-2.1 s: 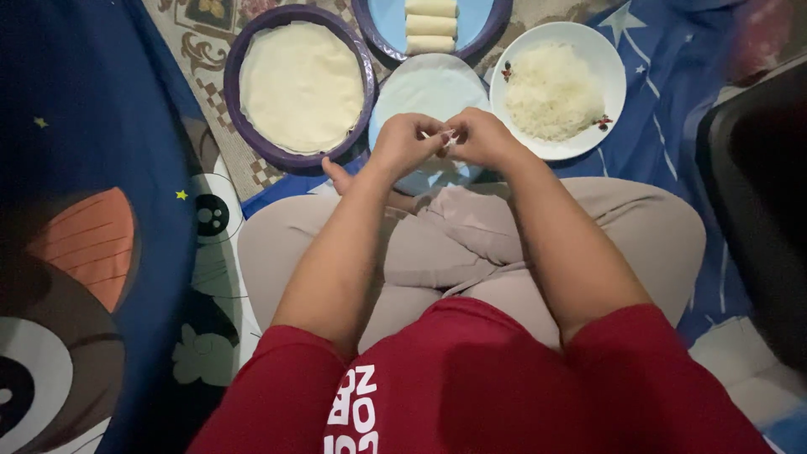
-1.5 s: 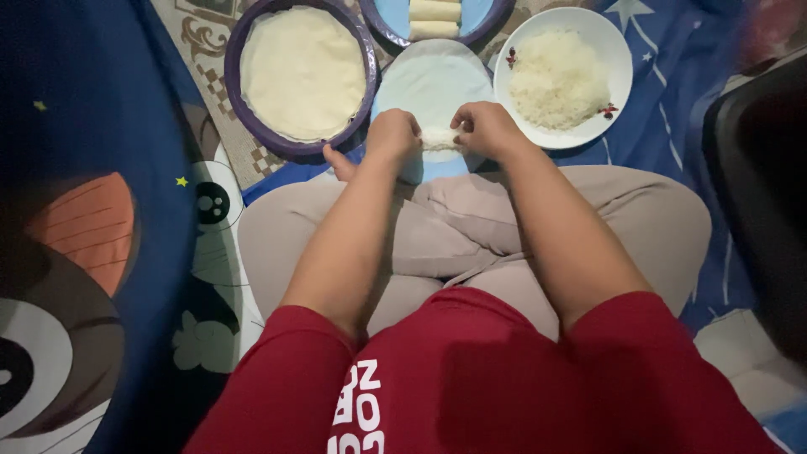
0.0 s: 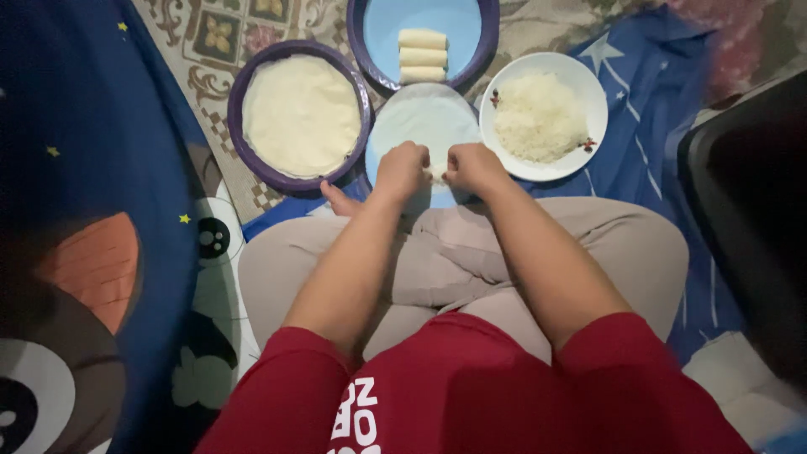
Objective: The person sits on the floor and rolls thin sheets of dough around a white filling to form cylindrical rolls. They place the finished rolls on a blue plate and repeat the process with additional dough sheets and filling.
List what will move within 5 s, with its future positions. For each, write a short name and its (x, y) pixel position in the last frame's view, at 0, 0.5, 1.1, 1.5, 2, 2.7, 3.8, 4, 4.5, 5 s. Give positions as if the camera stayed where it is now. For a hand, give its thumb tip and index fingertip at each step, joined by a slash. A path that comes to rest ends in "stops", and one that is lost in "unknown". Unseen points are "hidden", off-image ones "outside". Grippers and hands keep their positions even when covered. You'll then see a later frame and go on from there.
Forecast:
left hand: (429, 176)/(425, 165) (431, 174)/(426, 166) (445, 150)/(433, 163) (446, 153)/(440, 155) (441, 154)/(438, 154) (438, 155)/(435, 155) (436, 152)/(438, 148) (446, 154)/(446, 129) (419, 169)/(421, 160) (409, 164)/(416, 153)
right hand: (445, 174)/(454, 171) (444, 167)/(448, 166) (518, 128)/(525, 110) (530, 114)/(531, 112) (556, 90)/(559, 87) (521, 124)/(522, 107) (559, 87)/(562, 73) (514, 112)/(510, 100) (439, 167)/(436, 165) (453, 165)/(445, 160)

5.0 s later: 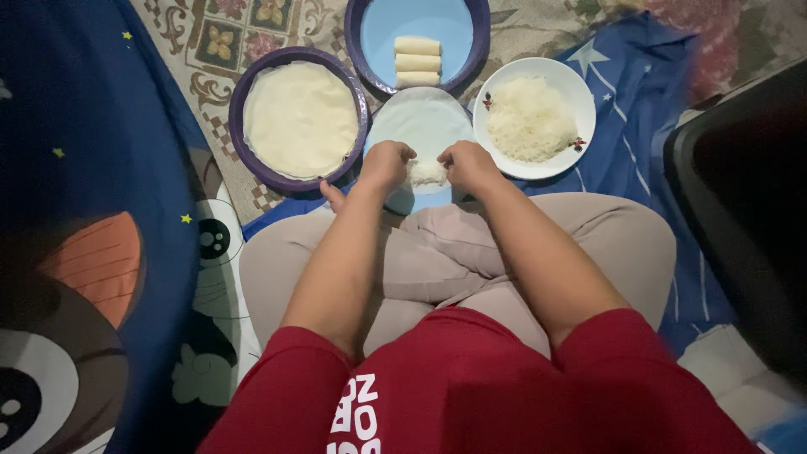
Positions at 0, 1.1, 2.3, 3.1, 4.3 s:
left hand: (406, 166)/(413, 155) (416, 168)/(419, 158) (444, 163)/(454, 150) (454, 182)/(444, 162) (420, 167)/(420, 168)
right hand: (448, 166)/(440, 162) (436, 175)/(434, 168) (536, 113)/(533, 112) (535, 109)/(535, 103) (445, 168)/(443, 164)

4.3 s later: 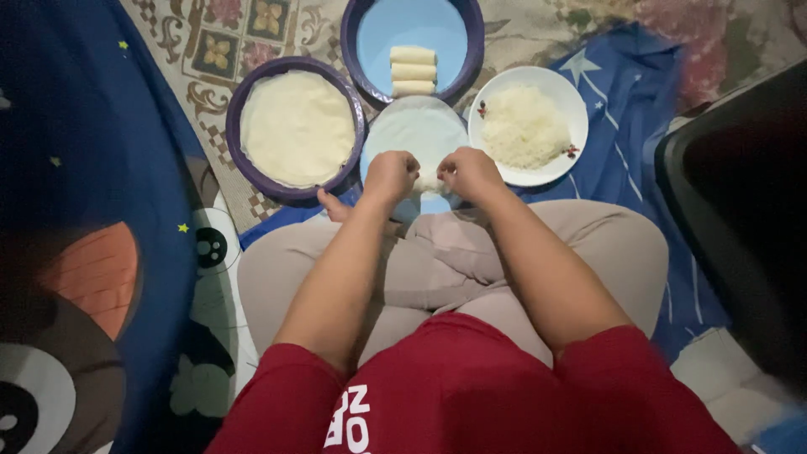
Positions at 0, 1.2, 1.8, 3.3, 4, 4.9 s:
left hand: (416, 172)/(416, 173) (409, 185)/(410, 185) (396, 173)/(401, 167) (425, 185)/(430, 170) (427, 164)/(432, 152) (426, 169)/(427, 161)
right hand: (441, 173)/(440, 169) (431, 185)/(431, 183) (442, 170)/(432, 168) (520, 127)/(518, 124) (535, 117)/(530, 118) (436, 160)/(435, 157)

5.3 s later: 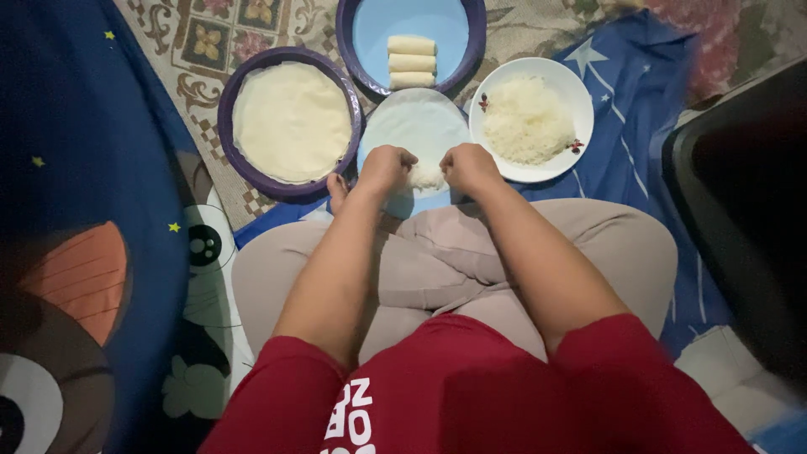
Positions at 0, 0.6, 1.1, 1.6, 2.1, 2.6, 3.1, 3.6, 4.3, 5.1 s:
thin dough sheet wrapper: (416, 134) (416, 134) (416, 134) (420, 139) (425, 138) (415, 140) (414, 144) (404, 116) (414, 143) (418, 141)
left hand: (406, 167)/(414, 162) (400, 176)/(413, 156) (368, 168)/(370, 169) (385, 161)/(376, 161) (414, 163)/(417, 163) (399, 153)/(408, 150) (379, 170)/(384, 174) (452, 133)/(453, 130) (402, 175)/(416, 167) (410, 194)/(409, 188)
right hand: (446, 171)/(443, 170) (441, 168)/(427, 164) (459, 160)/(451, 149) (465, 159)/(468, 159) (446, 161)/(452, 161) (425, 164)/(421, 158) (429, 169)/(421, 161) (431, 173)/(419, 164) (432, 172)/(425, 171) (433, 171)/(430, 164)

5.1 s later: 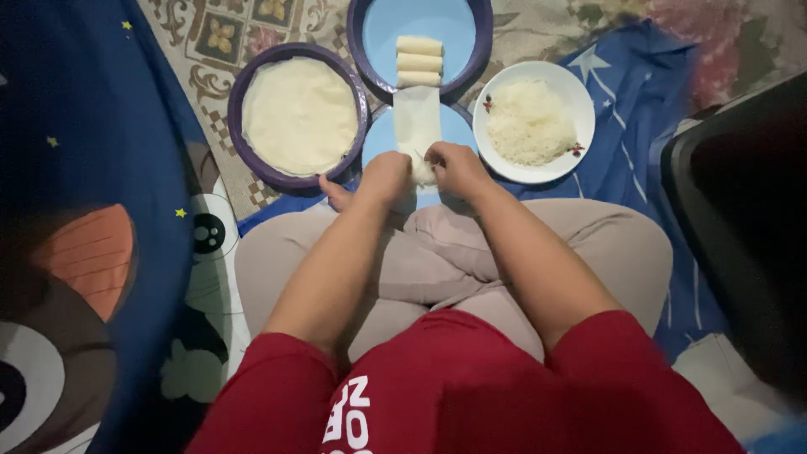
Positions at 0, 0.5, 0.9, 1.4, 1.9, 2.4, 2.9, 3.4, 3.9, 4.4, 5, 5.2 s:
left hand: (409, 188)/(408, 183) (408, 168)/(418, 163) (417, 168)/(416, 167) (412, 181)/(416, 171) (419, 188)/(419, 170) (416, 163)/(419, 163) (420, 156)/(417, 156) (414, 153)/(414, 151) (415, 172)/(412, 162) (414, 173)/(415, 164) (411, 159)/(412, 152) (412, 162)/(414, 163)
right hand: (433, 167)/(430, 160) (432, 166)/(421, 155) (432, 182)/(423, 174) (440, 189)/(445, 189) (441, 168)/(439, 168) (440, 153)/(437, 152) (441, 149)/(433, 149) (432, 163)/(432, 156) (435, 158)/(432, 150) (434, 166)/(438, 167) (433, 156)/(436, 152) (430, 159)/(434, 154)

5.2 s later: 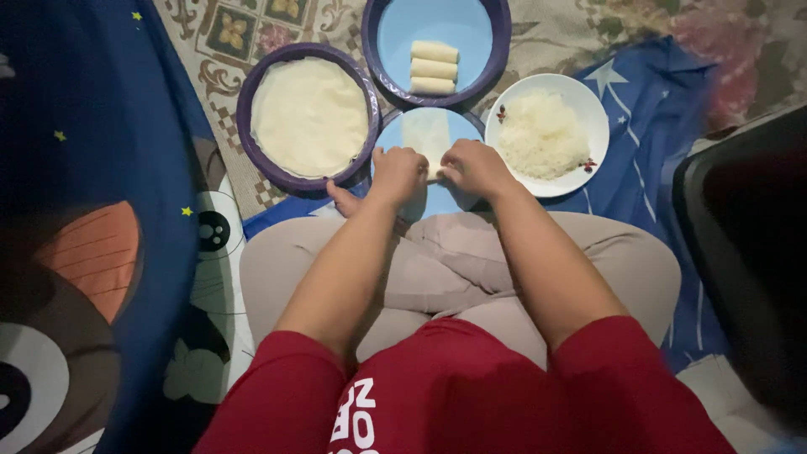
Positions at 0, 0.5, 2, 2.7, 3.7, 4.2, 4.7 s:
thin dough sheet wrapper: (429, 149) (433, 155) (435, 160) (436, 157) (433, 158) (437, 162) (441, 86)
left hand: (422, 172)/(424, 173) (426, 181)/(425, 180) (419, 170)/(425, 163) (425, 165)/(423, 163) (424, 161)/(423, 151) (432, 170)/(434, 147) (402, 87)/(392, 63)
right hand: (441, 170)/(446, 165) (445, 179)/(448, 179) (448, 166)/(448, 152) (447, 159)/(448, 158) (443, 152)/(441, 149) (443, 163)/(442, 161) (457, 83)/(453, 79)

